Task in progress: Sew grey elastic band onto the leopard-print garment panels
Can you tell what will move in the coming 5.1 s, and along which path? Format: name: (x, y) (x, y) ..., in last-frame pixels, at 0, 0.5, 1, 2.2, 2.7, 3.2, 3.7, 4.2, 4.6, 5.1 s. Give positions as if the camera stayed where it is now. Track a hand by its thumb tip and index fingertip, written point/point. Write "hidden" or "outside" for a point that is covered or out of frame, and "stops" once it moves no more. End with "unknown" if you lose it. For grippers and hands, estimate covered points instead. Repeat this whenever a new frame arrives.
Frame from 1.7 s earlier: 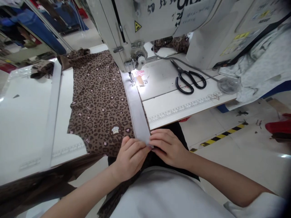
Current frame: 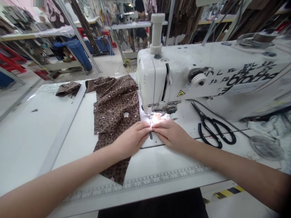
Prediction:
leopard-print garment panel: (116, 116) (117, 111) (109, 113) (53, 137) (29, 152) (55, 130) (62, 127) (66, 124) (65, 125) (62, 125)
grey band strip: (143, 114) (142, 109) hidden (73, 159) (24, 196) (66, 150) (69, 149) (72, 146) (65, 152) (73, 141)
left hand: (148, 133)/(153, 129) (147, 130)/(153, 125) (144, 125)/(150, 121) unknown
right hand: (157, 132)/(152, 132) (156, 134)/(152, 127) (159, 132)/(157, 128) (110, 171)/(107, 144) (148, 169)/(143, 147) (157, 148)/(153, 132) (157, 144)/(152, 129) (158, 146)/(154, 129) (158, 147)/(154, 130) (213, 134)/(215, 126)

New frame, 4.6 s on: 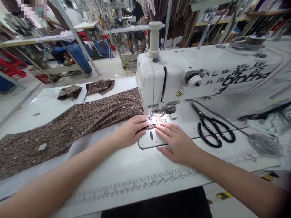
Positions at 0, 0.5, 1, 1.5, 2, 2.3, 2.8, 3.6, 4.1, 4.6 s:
leopard-print garment panel: (68, 127) (64, 127) (48, 146) (14, 185) (23, 190) (33, 184) (42, 175) (44, 177) (50, 177) (59, 174)
grey band strip: (68, 154) (76, 143) (52, 175) outside outside outside outside outside outside outside
black scissors: (208, 122) (206, 121) (205, 142) (159, 181) (190, 185) (166, 185) (160, 178) (167, 169) (178, 189) (182, 193)
left hand: (146, 131)/(152, 125) (146, 117)/(147, 120) unknown
right hand: (159, 147)/(154, 131) (212, 133)/(214, 125) (200, 150)/(210, 147) (162, 208)/(174, 192) (172, 191)/(173, 171) (157, 189)/(156, 177) (154, 183)/(156, 177) (152, 178)/(161, 171) (174, 211)/(187, 194) (178, 204)/(199, 202)

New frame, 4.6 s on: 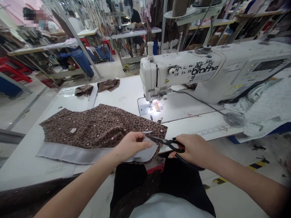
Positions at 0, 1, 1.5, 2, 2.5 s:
leopard-print garment panel: (98, 127) (98, 127) (104, 126) (112, 136) (107, 137)
grey band strip: (91, 156) (88, 155) (96, 155) (99, 171) (98, 170)
black scissors: (172, 145) (198, 109) stops
left hand: (154, 143)/(152, 144) (138, 142)/(145, 131) (155, 140)/(160, 138) (166, 159)/(166, 157) (155, 145)/(155, 139)
right hand: (169, 152)/(183, 149) (150, 146)/(155, 146) (162, 143)/(164, 137) (160, 159)/(160, 150) (161, 142)/(159, 148)

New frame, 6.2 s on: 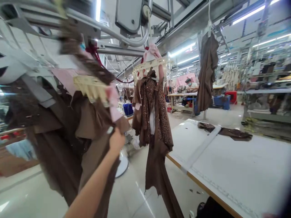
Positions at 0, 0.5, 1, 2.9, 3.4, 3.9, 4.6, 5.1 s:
cream clip hanger with brown fabric pieces: (95, 115) (152, 110) (143, 116) (164, 146) stops
leopard-print garment panel: hidden hidden hidden hidden (285, 172) outside outside outside
left hand: (122, 135)/(119, 131) (161, 110)/(157, 104) (137, 112)/(135, 111) unknown

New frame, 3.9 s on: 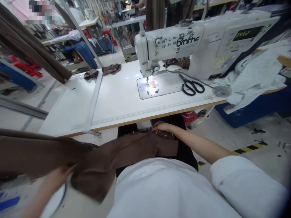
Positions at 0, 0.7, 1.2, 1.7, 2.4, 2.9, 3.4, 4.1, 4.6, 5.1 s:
leopard-print garment panel: (132, 154) (136, 153) (138, 152) (113, 159) (124, 119) (129, 117) (134, 118) (131, 107) stops
left hand: (86, 161)/(85, 163) (134, 141)/(135, 133) (134, 140)/(135, 136) (99, 165)/(100, 164) (122, 103)/(122, 97) (137, 102)/(136, 96) (146, 98)/(145, 88) unknown
right hand: (152, 130)/(153, 131) (141, 142)/(141, 140) (146, 131)/(144, 132) (137, 142)/(142, 140) (141, 92)/(135, 90) (147, 129)/(146, 123) (152, 127)/(150, 125) unknown

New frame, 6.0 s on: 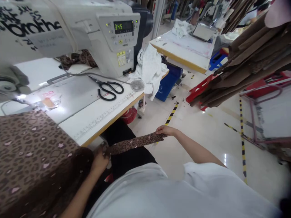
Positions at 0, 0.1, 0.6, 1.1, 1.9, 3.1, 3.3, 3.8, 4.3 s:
leopard-print garment panel: (34, 154) (34, 154) (34, 154) (34, 154) (34, 154) (33, 183) (33, 182) (30, 185) (32, 183)
grey band strip: (135, 142) (136, 142) (134, 141) (134, 143) (28, 166) (64, 153) (63, 152) (63, 149) (64, 145)
left hand: (107, 154)/(107, 145) (109, 155)/(110, 142) (121, 154)/(119, 145) (123, 151)/(124, 147) (35, 165)/(47, 151) (26, 127)/(31, 129) (25, 123)/(30, 126) (26, 123)/(30, 124) (39, 131)/(38, 120)
right hand: (155, 132)/(156, 134) (156, 131)/(157, 133) (155, 124)/(152, 124) (147, 140)/(148, 142) (28, 203)/(22, 174) (93, 176)/(102, 177) (92, 172)/(101, 174) (89, 171)/(95, 173) (88, 167)/(88, 171)

